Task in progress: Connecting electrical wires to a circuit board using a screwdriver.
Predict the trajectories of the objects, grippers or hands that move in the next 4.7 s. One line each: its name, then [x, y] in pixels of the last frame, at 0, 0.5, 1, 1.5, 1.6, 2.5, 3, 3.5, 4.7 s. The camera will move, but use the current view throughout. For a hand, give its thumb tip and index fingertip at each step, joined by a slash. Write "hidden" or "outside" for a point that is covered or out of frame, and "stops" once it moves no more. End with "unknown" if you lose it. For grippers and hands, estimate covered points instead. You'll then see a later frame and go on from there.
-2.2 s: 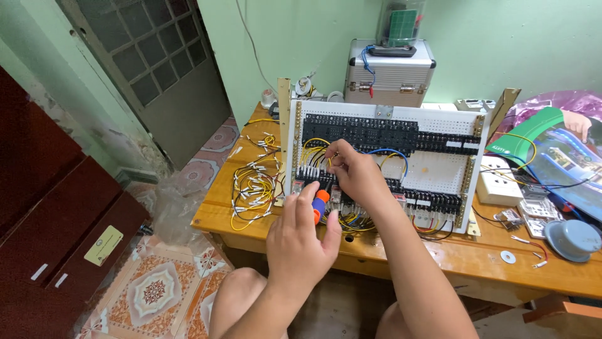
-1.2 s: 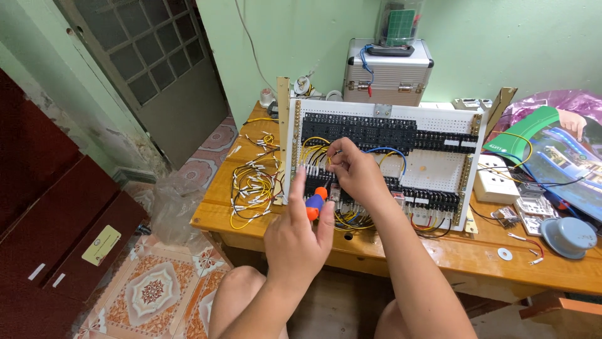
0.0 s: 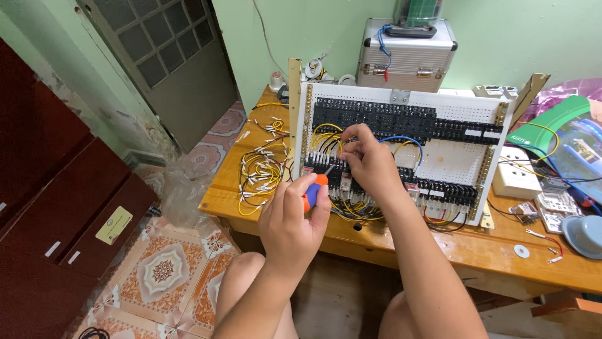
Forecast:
orange and blue screwdriver: [313, 192] [320, 195] [324, 192] [327, 191] [331, 192] [329, 191] [328, 189] [297, 191] [265, 162]
left hand: [326, 191]/[314, 173] [331, 190]/[322, 178] [334, 189]/[328, 181] [341, 196]/[332, 171] [337, 196]/[339, 172] [337, 205]/[337, 191] [340, 205]/[336, 189] [290, 200]/[282, 189] [276, 161]/[277, 159]
right hand: [344, 156]/[344, 139] [343, 155]/[344, 140] [344, 159]/[342, 146] [343, 160]/[340, 150] [343, 160]/[340, 151] [345, 160]/[340, 150] [346, 160]/[341, 151] [345, 159]/[340, 145] [359, 163]/[353, 160]

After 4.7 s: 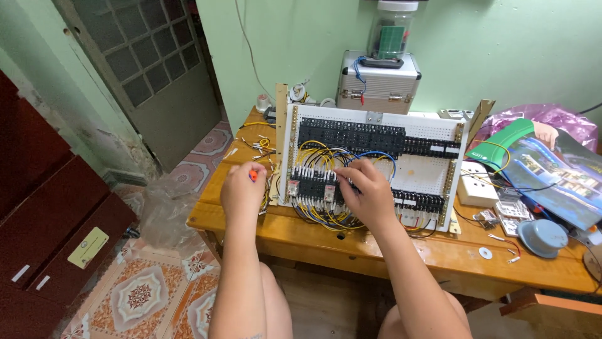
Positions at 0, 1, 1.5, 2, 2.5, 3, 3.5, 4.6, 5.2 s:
orange and blue screwdriver: [253, 175] [333, 189] [349, 202] [340, 195] [333, 187] [341, 197] [351, 201] [357, 205] [359, 204]
short red wire: hidden [384, 170] [403, 170] [401, 167] [381, 167] [366, 166] stops
left hand: [263, 175]/[264, 172] [359, 182]/[359, 172] [378, 192]/[377, 185] [354, 194]/[358, 169] [350, 181]/[340, 183] [357, 193]/[349, 195] [365, 215]/[363, 205] [365, 206]/[359, 186] [367, 212]/[361, 175]
right hand: [340, 175]/[335, 171] [389, 169]/[368, 163] [379, 178]/[375, 176] [381, 176]/[381, 168] [367, 173]/[369, 163] [357, 174]/[355, 166] stops

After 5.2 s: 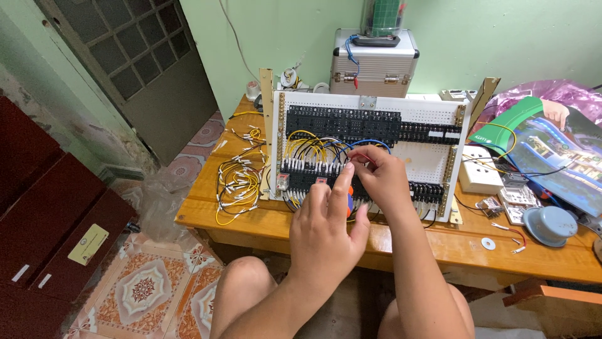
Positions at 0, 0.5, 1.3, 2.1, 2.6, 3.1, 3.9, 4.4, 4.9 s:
orange and blue screwdriver: [350, 201] [318, 196] [325, 197] [323, 195] [325, 196] [329, 197] stops
left hand: [359, 208]/[351, 169] [332, 191]/[322, 186] [342, 192]/[332, 188] [339, 188]/[331, 185] [341, 189]/[333, 187] [344, 188]/[336, 186] stops

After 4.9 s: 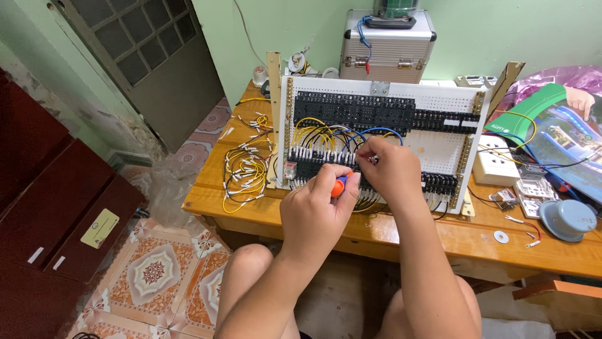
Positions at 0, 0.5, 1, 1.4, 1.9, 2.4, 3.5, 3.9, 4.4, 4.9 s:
orange and blue screwdriver: [340, 185] [359, 201] [339, 197] hidden hidden hidden [353, 188] hidden hidden hidden
left hand: [356, 177]/[347, 173] [369, 201]/[358, 183] [351, 207]/[362, 175] [350, 203]/[367, 178] [353, 200]/[365, 171] [361, 199]/[359, 164] [363, 191]/[353, 179] [361, 194]/[357, 181] [361, 194]/[361, 167] [352, 200]/[364, 162]

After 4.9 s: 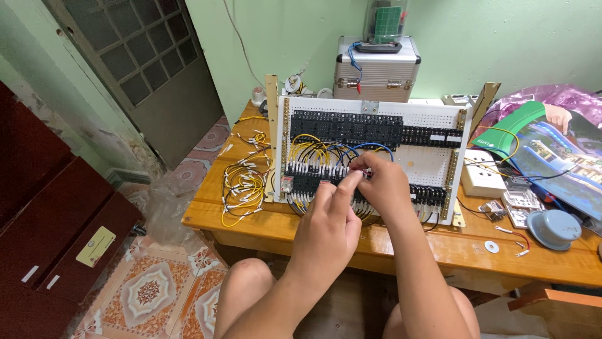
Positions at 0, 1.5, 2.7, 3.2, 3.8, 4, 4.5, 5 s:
orange and blue screwdriver: hidden [341, 197] [349, 203] [359, 197] [351, 194] [355, 199] [362, 198] [373, 194]
short red wire: [363, 169] [360, 170] [370, 166] [375, 165] [371, 162] [368, 159] stops
left hand: [346, 211]/[356, 175] [349, 207]/[365, 190] [357, 206]/[357, 189] [369, 205]/[369, 191] [361, 200]/[358, 183] [362, 202]/[363, 185] [369, 203]/[369, 191] [376, 208]/[379, 201]
right hand: [359, 177]/[353, 171] [353, 176]/[352, 169] [384, 178]/[382, 173] [384, 191]/[379, 171] [382, 180]/[382, 163] [381, 175]/[383, 160] [373, 175]/[376, 161] [377, 175]/[377, 163]

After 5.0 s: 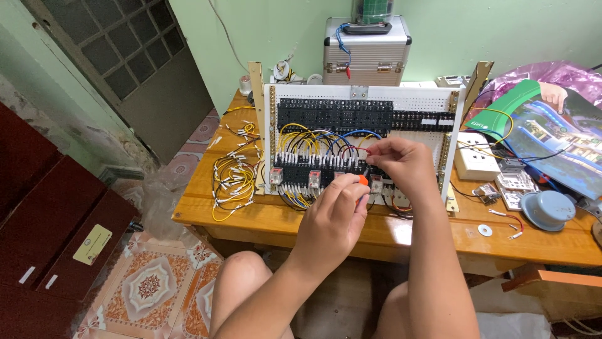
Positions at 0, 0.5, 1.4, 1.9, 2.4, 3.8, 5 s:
orange and blue screwdriver: [361, 183] [361, 182] [365, 190] [367, 189] [367, 191] [366, 190] [368, 199]
left hand: [365, 198]/[368, 190] [366, 199]/[368, 191] [371, 203]/[392, 177] [368, 198]/[368, 173] [376, 203]/[368, 174] [376, 207]/[389, 193] [375, 212]/[394, 215]

